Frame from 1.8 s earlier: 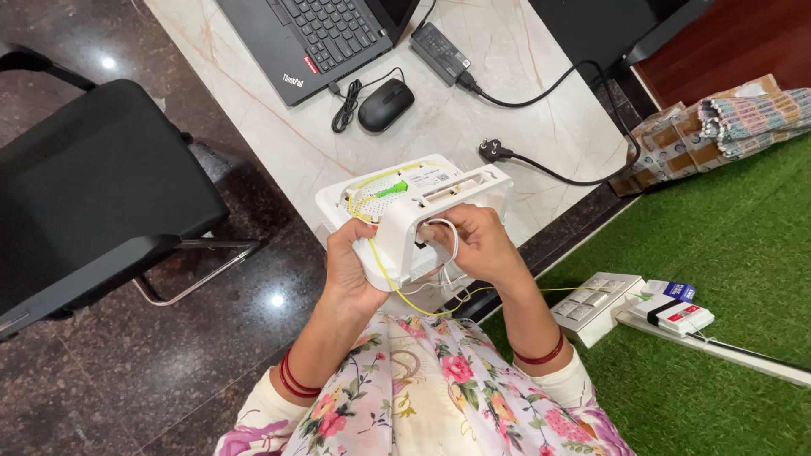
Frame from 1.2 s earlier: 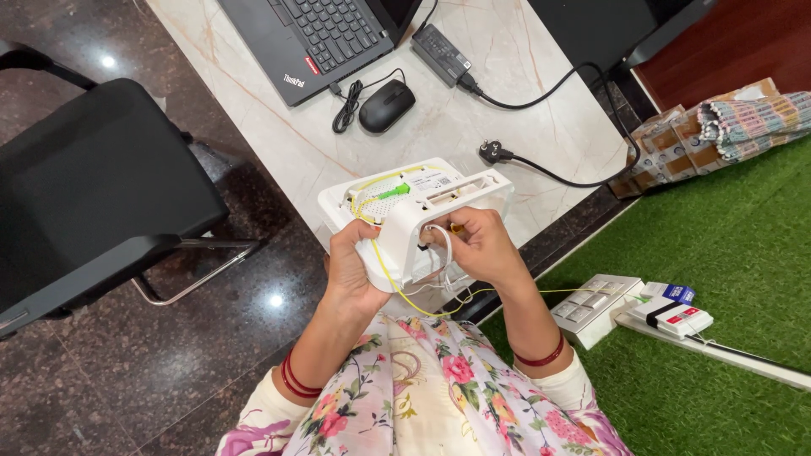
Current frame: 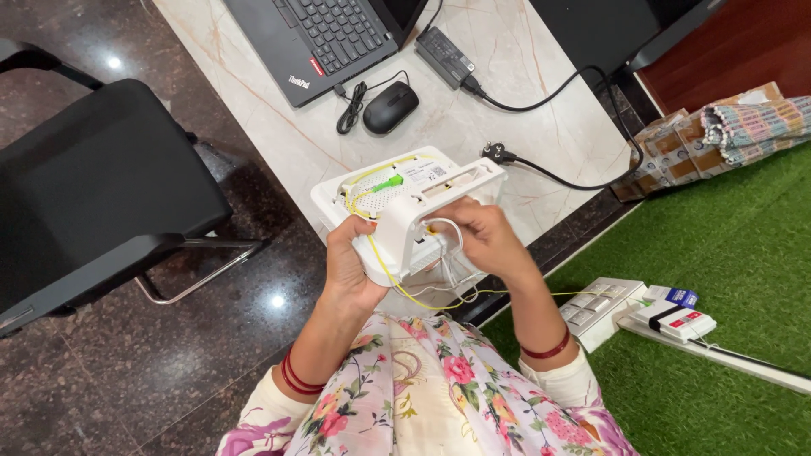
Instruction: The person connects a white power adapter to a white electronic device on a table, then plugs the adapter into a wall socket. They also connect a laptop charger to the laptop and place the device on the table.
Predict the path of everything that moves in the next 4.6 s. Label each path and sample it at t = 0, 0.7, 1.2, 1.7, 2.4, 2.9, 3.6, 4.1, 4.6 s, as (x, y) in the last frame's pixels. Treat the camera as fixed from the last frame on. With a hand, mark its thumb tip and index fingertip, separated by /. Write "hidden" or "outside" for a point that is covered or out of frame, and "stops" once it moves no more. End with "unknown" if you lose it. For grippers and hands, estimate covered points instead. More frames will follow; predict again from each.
white router with stand: (400, 205) (399, 200) (398, 202) (399, 202) (400, 203) (398, 203) (393, 200) (331, 188) (326, 180)
white power adapter with cable: (449, 269) (445, 274) (446, 276) (447, 277) (451, 272) (450, 272) (447, 268) (434, 253) (422, 266)
left hand: (372, 225)/(395, 192) (370, 224)/(394, 191) (371, 224)/(391, 191) (372, 226)/(392, 194) (371, 225)/(397, 194) (370, 224)/(393, 194) (365, 224)/(388, 191) (293, 251)/(307, 193) (298, 250)/(310, 196)
right hand: (438, 229)/(429, 218) (420, 233)/(424, 215) (416, 236)/(422, 223) (417, 233)/(417, 214) (420, 234)/(414, 220) (420, 233)/(414, 216) (417, 237)/(412, 201) (469, 201)/(468, 192) (386, 205)/(398, 195)

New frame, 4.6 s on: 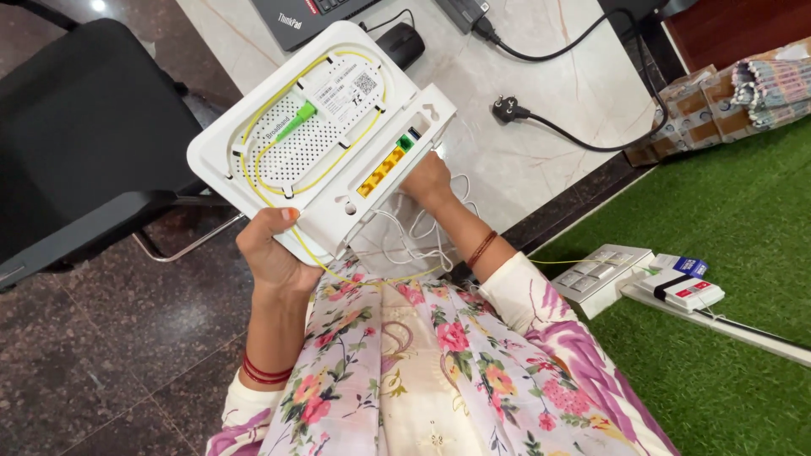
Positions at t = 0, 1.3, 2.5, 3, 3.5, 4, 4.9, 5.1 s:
white router with stand: (322, 137) (353, 100) (378, 66) (376, 60) (353, 59) (353, 78) (362, 118) (365, 118)
white power adapter with cable: (424, 234) (438, 201) (456, 182) (381, 224) (460, 297) (780, 332) (638, 175) (628, 189)
left hand: (290, 216)/(304, 154) (318, 169)/(329, 110) (353, 134)/(368, 94) (356, 127)/(371, 91) (342, 132)/(352, 85) (340, 155)/(345, 117) (357, 183)/(344, 147) (361, 183)/(345, 146)
right hand: (389, 167)/(402, 157) (430, 160)/(430, 126) (369, 238)/(382, 176) (382, 243)/(383, 206) (475, 326)/(448, 275) outside/(712, 313) (641, 207)/(631, 149) (628, 216)/(622, 161)

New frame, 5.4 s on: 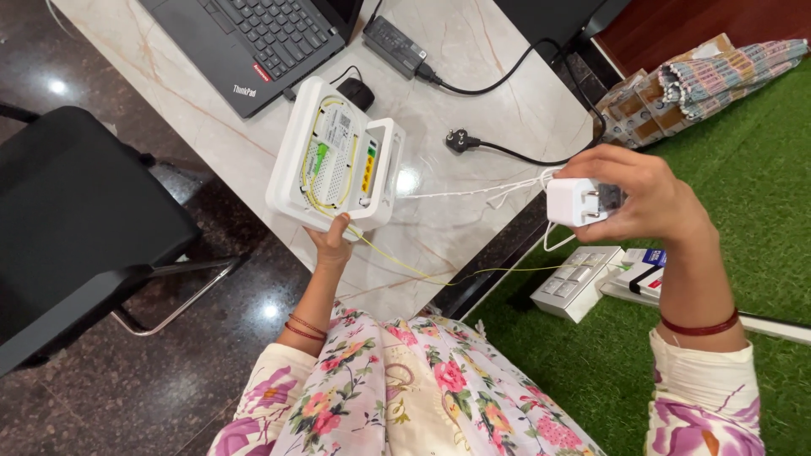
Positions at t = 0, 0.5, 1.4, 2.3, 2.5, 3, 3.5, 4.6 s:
white router with stand: (333, 157) (337, 164) (379, 179) (399, 164) (399, 163) (406, 163) stops
white power adapter with cable: (573, 203) (555, 202) (544, 198) (533, 196) (526, 197) (565, 194) (660, 215) (767, 266)
left hand: (342, 218)/(317, 196) (351, 223)/(315, 207) (397, 231)/(357, 202) (414, 227)/(378, 187) (413, 227)/(379, 186) (431, 242)/(399, 221) (497, 232)/(519, 207) (493, 199)/(485, 195)
right hand: (573, 225)/(560, 178) (558, 225)/(545, 177) (541, 219)/(538, 171) (527, 217)/(530, 173) (521, 218)/(523, 174) (552, 216)/(559, 171) (631, 234)/(664, 193) (743, 296)/outside

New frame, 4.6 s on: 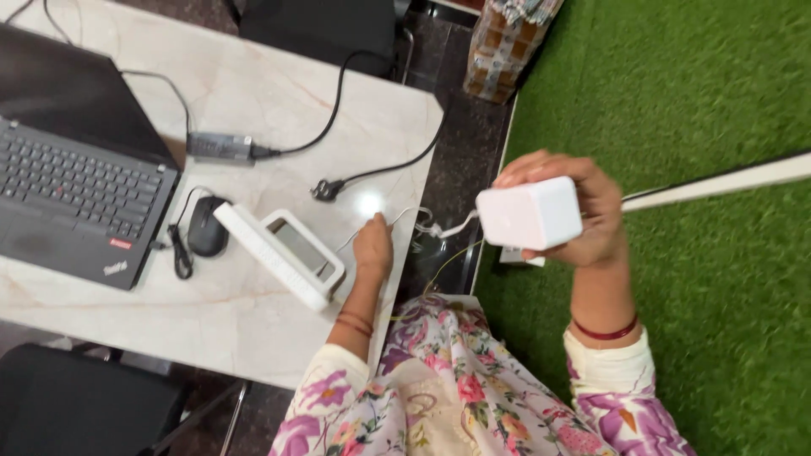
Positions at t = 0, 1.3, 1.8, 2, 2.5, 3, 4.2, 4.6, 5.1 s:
white power adapter with cable: (530, 214) (524, 136) (509, 144) (520, 155) (524, 173) (526, 178) (503, 184) (498, 184) (498, 189)
left hand: (389, 225)/(381, 226) (542, 158)/(522, 118) (524, 171)/(509, 127) (528, 179)/(516, 142) (531, 188)/(524, 163) (529, 193)/(520, 174) (501, 194)/(500, 177) stops
right hand: (524, 254)/(535, 180) (521, 294)/(518, 281) (551, 335)/(560, 334) (555, 372)/(533, 372) (501, 276)/(507, 242) (455, 221)/(456, 217) (495, 219)/(499, 218) (500, 217)/(503, 217) (501, 218)/(507, 201)

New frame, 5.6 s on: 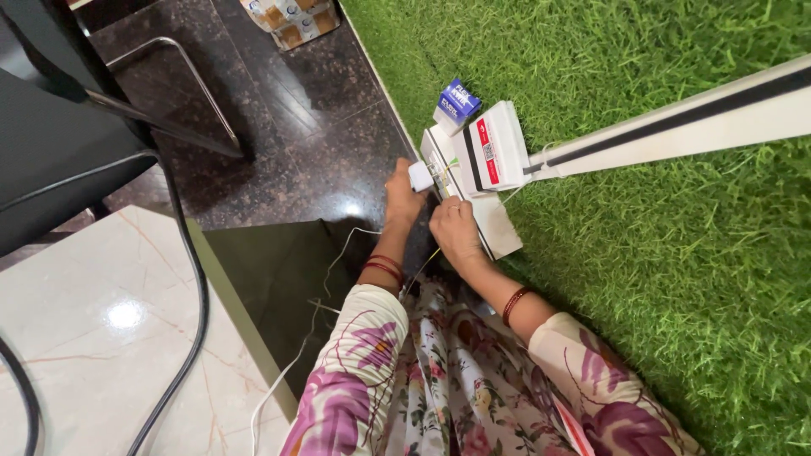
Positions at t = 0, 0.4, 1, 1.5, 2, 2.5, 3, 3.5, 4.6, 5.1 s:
left hand: (428, 187)/(413, 168) (426, 187)/(409, 168) (427, 188)/(412, 171) (421, 191)/(416, 171) (412, 192)/(409, 177) (382, 190)/(416, 186) (374, 185)/(417, 183) (372, 188)/(417, 183) (381, 191)/(415, 184) (385, 189)/(414, 181)
right hand: (444, 217)/(449, 209) (445, 222)/(448, 217) (445, 224)/(448, 218) (442, 220)/(433, 191) (439, 217)/(427, 187) (435, 229)/(431, 205) (431, 224)/(425, 193) stops

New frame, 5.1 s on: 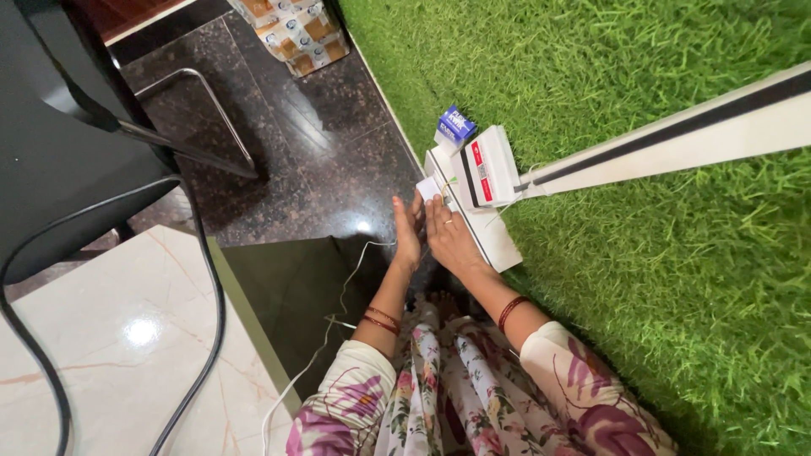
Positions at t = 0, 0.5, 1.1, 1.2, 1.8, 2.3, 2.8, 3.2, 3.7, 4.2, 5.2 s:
black laptop charger plug and cord: (170, 428) (170, 428) (170, 428) (170, 428) (170, 428) (170, 428) (170, 428) (170, 428) (170, 428) outside hidden
left hand: (391, 198)/(420, 190) (400, 207)/(423, 198) (398, 199)/(432, 197) (400, 197)/(431, 195) (400, 202)/(427, 193) (390, 237)/(418, 214) (286, 386)/(301, 308) outside/(140, 445) outside outside (202, 436)/(112, 427)
right hand: (437, 229)/(433, 201) (438, 232)/(429, 202) (441, 233)/(434, 202) (438, 230)/(433, 201) (448, 252)/(442, 222) (438, 252)/(439, 226) (375, 286)/(372, 247) (250, 384)/(219, 356) (209, 392)/(174, 383) (211, 390)/(204, 380) outside

